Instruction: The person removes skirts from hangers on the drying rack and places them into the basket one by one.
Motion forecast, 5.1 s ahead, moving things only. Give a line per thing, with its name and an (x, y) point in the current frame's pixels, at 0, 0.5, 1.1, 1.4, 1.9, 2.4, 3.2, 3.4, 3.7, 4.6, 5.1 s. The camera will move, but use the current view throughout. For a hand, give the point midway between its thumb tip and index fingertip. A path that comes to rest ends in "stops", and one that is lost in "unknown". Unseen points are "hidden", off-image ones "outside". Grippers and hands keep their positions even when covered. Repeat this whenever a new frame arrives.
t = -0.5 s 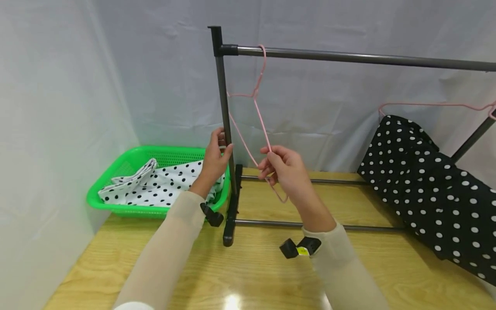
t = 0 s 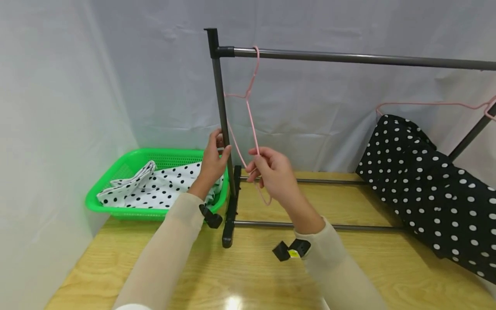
pink wire hanger: (247, 117) (248, 119) (252, 119) (258, 116) stops
right hand: (245, 154) (247, 152) (258, 145) (263, 144) (279, 144) (294, 146) (319, 144) (324, 142) (336, 139) (375, 135) (409, 135)

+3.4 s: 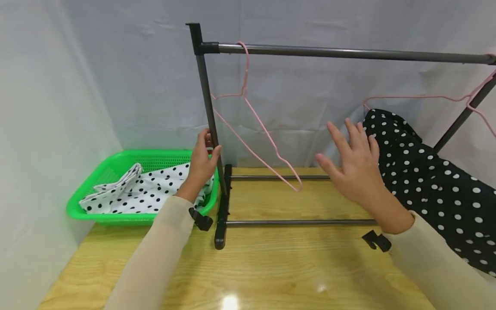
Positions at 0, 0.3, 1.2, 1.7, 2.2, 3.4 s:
right hand: (313, 139) (326, 135) (364, 131) (396, 130) (431, 131) unknown

